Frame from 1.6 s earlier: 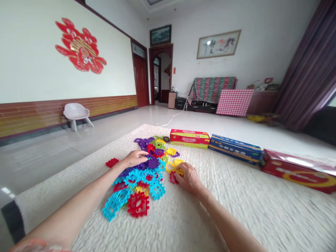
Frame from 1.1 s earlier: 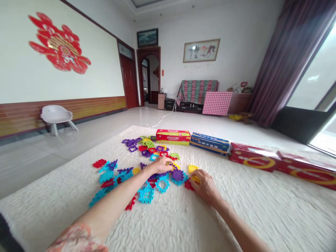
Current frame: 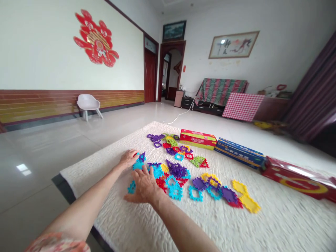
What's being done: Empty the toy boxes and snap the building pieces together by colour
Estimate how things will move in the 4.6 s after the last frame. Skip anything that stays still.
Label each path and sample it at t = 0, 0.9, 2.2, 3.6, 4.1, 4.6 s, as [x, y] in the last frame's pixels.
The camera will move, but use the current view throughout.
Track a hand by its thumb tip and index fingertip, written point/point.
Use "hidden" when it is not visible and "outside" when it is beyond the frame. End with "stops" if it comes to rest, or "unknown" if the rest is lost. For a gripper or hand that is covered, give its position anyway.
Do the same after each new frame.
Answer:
pile of colourful building pieces: [171, 172] [196, 173] [178, 159] [178, 170] [187, 184] [192, 186]
left hand: [138, 155]/[140, 152] [184, 165]/[187, 167] [165, 136]/[165, 138] [158, 143]/[159, 143] [169, 156]/[170, 154] [181, 152]/[181, 151]
right hand: [124, 198]/[132, 175] [196, 188]/[194, 178] [166, 139]/[166, 139] [164, 145]/[167, 145] [178, 155]/[179, 153] [195, 152]/[194, 151]

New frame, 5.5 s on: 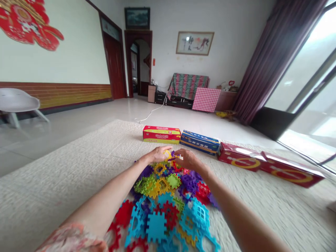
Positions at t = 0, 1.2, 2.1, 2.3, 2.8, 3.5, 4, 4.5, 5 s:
pile of colourful building pieces: [168, 196] [173, 193] [175, 195] [174, 200] [175, 196] [183, 194] [184, 197] [179, 190] [183, 190]
red square frame piece: [112, 237] [112, 237] [112, 237] [108, 245] outside outside stops
left hand: [163, 158]/[172, 148] [129, 182]/[130, 173] [143, 183]/[143, 174] [129, 211]/[130, 190] [129, 212]/[136, 196] [168, 181]/[171, 175] outside/[197, 224] [193, 245]/[193, 232] [175, 169]/[176, 159]
right hand: [176, 160]/[173, 156] [143, 244]/[139, 234] [194, 205]/[192, 197] [198, 215]/[197, 204] [195, 217]/[197, 200] [212, 204]/[215, 188] [207, 217]/[206, 192] [212, 207]/[208, 191] [212, 208]/[211, 192]

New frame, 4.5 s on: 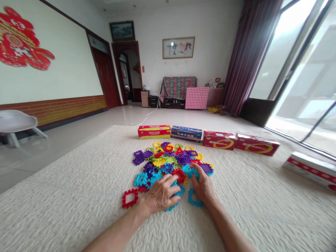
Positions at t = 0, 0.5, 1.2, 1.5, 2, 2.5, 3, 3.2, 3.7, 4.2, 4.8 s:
pile of colourful building pieces: [168, 167] [171, 167] [171, 166] [175, 166] [173, 166] [176, 170] [178, 169] [180, 170] [179, 172] [182, 170] [186, 163]
red square frame piece: [130, 198] [130, 198] [130, 198] [130, 198] [130, 198] [130, 198] [130, 198] [130, 198] [146, 202] [153, 207] [160, 211]
left hand: [178, 198]/[179, 192] [165, 153]/[165, 147] [156, 146]/[156, 145] [160, 139]/[160, 138] [163, 144]/[161, 143] [172, 149]/[172, 146] [157, 159]/[158, 151] [139, 189]/[142, 165] [155, 215]/[154, 178] [173, 215]/[173, 184] [180, 190]/[183, 185]
right hand: [193, 175]/[190, 164] [191, 173]/[191, 164] [190, 174]/[190, 165] [191, 173]/[192, 165] [194, 175]/[194, 164] [195, 173]/[195, 163] [195, 171]/[194, 163] [192, 175]/[191, 166] [182, 207]/[186, 177] [189, 214]/[189, 180] [199, 187]/[193, 178]

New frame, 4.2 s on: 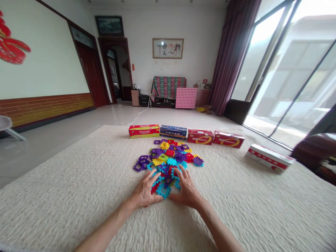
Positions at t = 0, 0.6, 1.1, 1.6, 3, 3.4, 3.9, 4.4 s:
pile of colourful building pieces: [168, 162] [171, 157] [171, 154] stops
red square frame piece: [144, 192] [150, 197] [150, 197] [150, 197] [163, 180] hidden hidden hidden
left hand: [160, 198]/[161, 173] [166, 177]/[168, 174] [168, 171]/[169, 170] [165, 152]/[167, 147] [162, 168]/[169, 165] [167, 166]/[173, 163] stops
right hand: [172, 195]/[174, 169] [181, 174]/[176, 167] [181, 170]/[175, 163] [182, 155]/[178, 148] [176, 169]/[172, 165] [178, 170]/[175, 163] [177, 170]/[174, 165] [178, 173]/[175, 168]

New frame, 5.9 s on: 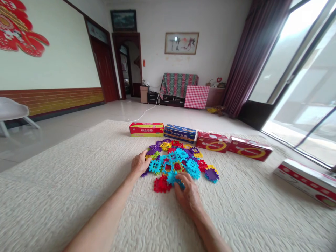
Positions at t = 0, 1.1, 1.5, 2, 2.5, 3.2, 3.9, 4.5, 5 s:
yellow square building piece: hidden [185, 174] [197, 173] [202, 190] [202, 188] [240, 173] stops
purple square building piece: [211, 174] [211, 174] [211, 174] [211, 174] [211, 174] [211, 174] [213, 180] [215, 188] [215, 188]
left hand: [149, 158]/[148, 151] [176, 170]/[177, 167] [179, 183]/[183, 173] [179, 183]/[182, 177] [178, 182]/[181, 177] [190, 178]/[192, 174] [191, 177]/[194, 174] stops
right hand: [177, 183]/[174, 179] [184, 178]/[182, 172] [202, 174]/[198, 170] [199, 192]/[195, 186] [193, 190]/[194, 187] [234, 178]/[231, 170] [211, 179]/[205, 174] [214, 175]/[213, 165] [217, 172]/[216, 172]

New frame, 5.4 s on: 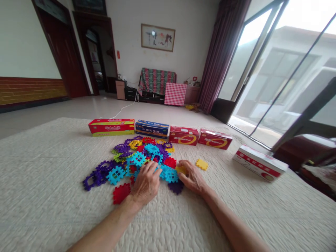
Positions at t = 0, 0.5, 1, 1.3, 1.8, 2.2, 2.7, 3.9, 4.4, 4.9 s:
yellow square building piece: [181, 169] [184, 169] [199, 163] [202, 164] [207, 163] [207, 163] [207, 163] hidden hidden hidden
yellow square building piece: [170, 150] [170, 150] [170, 150] [170, 150] [170, 150] [170, 148] [175, 147] [205, 163] stops
left hand: [158, 176]/[163, 172] [158, 176]/[163, 171] [157, 176]/[162, 171] [157, 176]/[163, 171] [157, 175]/[163, 171] [157, 175]/[162, 171] [157, 176]/[163, 171] [157, 175]/[163, 170] [149, 166]/[153, 160] [138, 170]/[140, 162]
right hand: [181, 174]/[177, 168] [185, 172]/[182, 164] [197, 166]/[199, 158] [199, 165]/[201, 159] [173, 152]/[172, 144] [174, 150]/[171, 141] [179, 148]/[173, 144] [204, 165]/[202, 161] [204, 174]/[201, 168] [202, 176]/[198, 175]

